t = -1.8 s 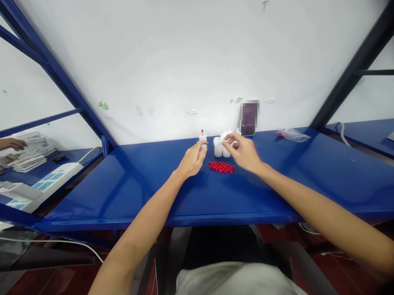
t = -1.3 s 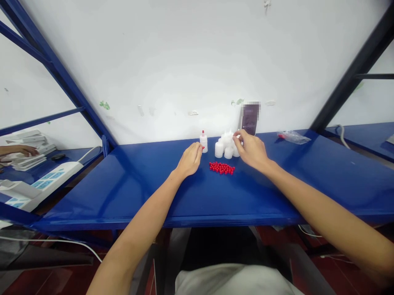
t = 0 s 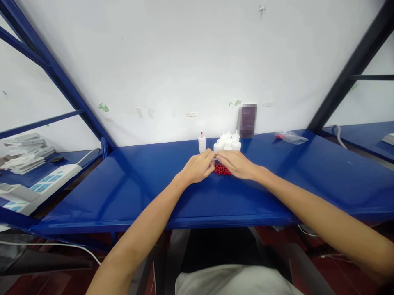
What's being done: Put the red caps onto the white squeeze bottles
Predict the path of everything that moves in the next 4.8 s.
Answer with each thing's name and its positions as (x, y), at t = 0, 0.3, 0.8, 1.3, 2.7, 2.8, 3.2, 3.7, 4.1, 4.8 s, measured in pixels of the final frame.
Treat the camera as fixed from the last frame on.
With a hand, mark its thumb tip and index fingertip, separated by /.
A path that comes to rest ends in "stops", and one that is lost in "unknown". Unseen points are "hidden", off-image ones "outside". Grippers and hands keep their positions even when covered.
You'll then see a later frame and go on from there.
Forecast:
white nozzle lid: hidden (199, 152) (205, 157) (200, 152) (207, 165) (206, 165) (204, 164) (206, 162) (208, 164) (204, 162)
left hand: (211, 163)/(213, 163) (201, 154)/(202, 149) (211, 162)/(208, 155) (208, 152)/(204, 150) (207, 167)/(207, 165) (208, 168)/(208, 166) (210, 166)/(207, 166) (210, 163)/(208, 164) stops
right hand: (216, 157)/(222, 164) (229, 162)/(236, 165) (233, 167)/(239, 169) (230, 146)/(230, 148) (212, 160)/(211, 159) (212, 162)/(213, 164) (212, 163)/(213, 163) (213, 158)/(217, 164) (212, 160)/(216, 167) (209, 158)/(212, 166)

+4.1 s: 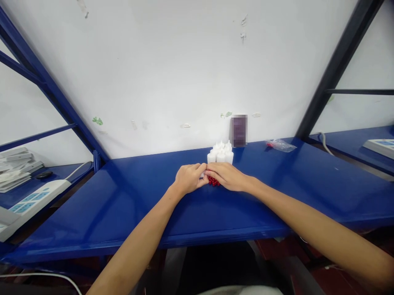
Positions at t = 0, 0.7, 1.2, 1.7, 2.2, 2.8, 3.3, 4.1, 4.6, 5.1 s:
white nozzle lid: (203, 175) (199, 173) (177, 161) (177, 163) (180, 164) (183, 165) (184, 165) (194, 172) (203, 173) (191, 169)
left hand: (203, 174)/(202, 173) (203, 173)/(201, 173) (178, 160)/(179, 158) (182, 161)/(183, 160) (184, 163)/(186, 163) (187, 164)/(188, 164) (188, 164)/(189, 165) (198, 172)/(201, 169) (205, 175)/(206, 172) (195, 167)/(196, 170)
right hand: (206, 172)/(211, 178) (202, 170)/(207, 177) (220, 164)/(231, 170) (230, 184)/(238, 183) (230, 183)/(234, 184) (228, 180)/(232, 185) (228, 170)/(228, 173) (227, 169)/(220, 165) (210, 171)/(210, 171) (226, 161)/(232, 166)

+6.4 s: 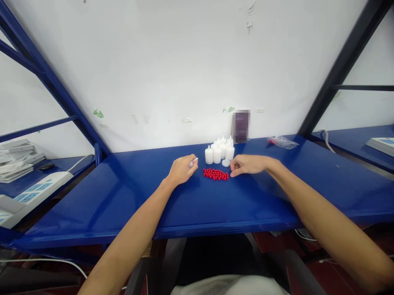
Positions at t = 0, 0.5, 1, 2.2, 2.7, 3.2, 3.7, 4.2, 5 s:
white nozzle lid: (192, 163) (194, 164) (206, 168) (195, 163) stops
left hand: (197, 161)/(195, 166) (198, 163)/(195, 168) (212, 169)/(213, 166) (199, 163)/(201, 164) (199, 163)/(200, 166) (199, 164)/(199, 167) (200, 164)/(199, 168) (199, 164)/(199, 168) (203, 169)/(205, 171)
right hand: (231, 177)/(237, 175) (230, 179)/(237, 177) (211, 164)/(216, 171) (225, 157)/(228, 155) (225, 159)/(229, 157) (230, 162)/(231, 159) (230, 164)/(230, 160) (230, 164)/(233, 165) (212, 167)/(222, 175)

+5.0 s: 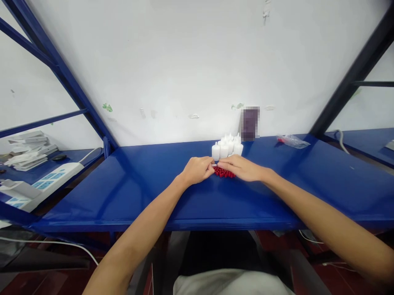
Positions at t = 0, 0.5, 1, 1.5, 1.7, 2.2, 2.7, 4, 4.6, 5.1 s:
left hand: (209, 166)/(210, 168) (202, 159)/(205, 163) (203, 159)/(205, 164) (209, 158)/(211, 160) (202, 155)/(201, 166) (200, 158)/(202, 164) (201, 158)/(204, 163) (201, 154)/(199, 166) (213, 161)/(216, 160) (201, 155)/(200, 163)
right hand: (219, 164)/(228, 173) (236, 168)/(239, 170) (235, 168)/(233, 172) (228, 152)/(227, 156) (239, 144)/(238, 147) (238, 149)/(238, 151) (231, 149)/(233, 151) (237, 168)/(234, 169) (216, 167)/(216, 168) (236, 143)/(237, 144)

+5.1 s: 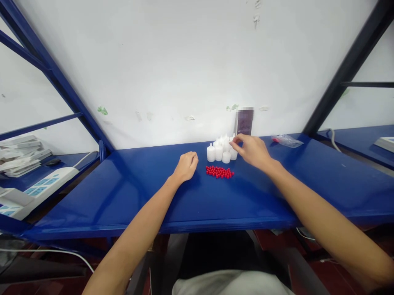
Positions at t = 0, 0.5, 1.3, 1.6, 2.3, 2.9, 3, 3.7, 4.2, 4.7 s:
white squeeze bottle: hidden hidden hidden hidden hidden (234, 147) (231, 148) (225, 151) (225, 153) (232, 143)
left hand: (198, 156)/(197, 164) (207, 159)/(203, 169) (205, 159)/(201, 171) (191, 152)/(192, 158) (230, 144)/(227, 144) (206, 139)/(201, 148) (196, 142)/(190, 151) (200, 160)/(197, 167) (205, 169)/(208, 167) (204, 163)/(205, 163)
right hand: (232, 143)/(233, 144) (225, 150)/(224, 148) (211, 163)/(219, 172) (229, 159)/(238, 163) (232, 164)/(239, 170) (231, 149)/(230, 149) (228, 149)/(228, 146) (222, 153)/(225, 150) (222, 159)/(224, 154) (229, 143)/(226, 137)

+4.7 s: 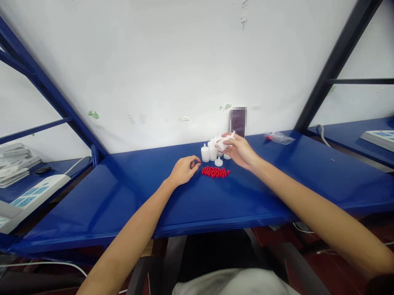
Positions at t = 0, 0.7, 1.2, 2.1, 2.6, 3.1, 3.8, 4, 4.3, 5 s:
white nozzle lid: hidden hidden hidden (206, 158) (206, 159) (207, 160) (184, 162) stops
small red cap: hidden hidden hidden hidden hidden (214, 158) (181, 157) stops
white squeeze bottle: (225, 143) (224, 156) (223, 168) (225, 165) (224, 173) (223, 167) (239, 145) (237, 148) (233, 148) (231, 148)
white squeeze bottle: hidden (220, 157) (213, 156) hidden hidden hidden (228, 151) stops
left hand: (199, 164)/(200, 164) (199, 164)/(200, 164) (197, 157)/(197, 156) (212, 160)/(211, 158) (213, 159)/(212, 158) (213, 162)/(215, 159) (185, 160)/(183, 160) (186, 153)/(185, 150) (206, 151)/(202, 144) (232, 176)/(227, 171)
right hand: (223, 143)/(219, 137) (218, 163)/(217, 155) (218, 163)/(209, 153) (215, 158)/(220, 165) (211, 167)/(219, 176) (211, 154)/(215, 168) (223, 142)/(233, 149) (239, 133)/(235, 141) (228, 138)/(230, 138) (229, 141)/(226, 141)

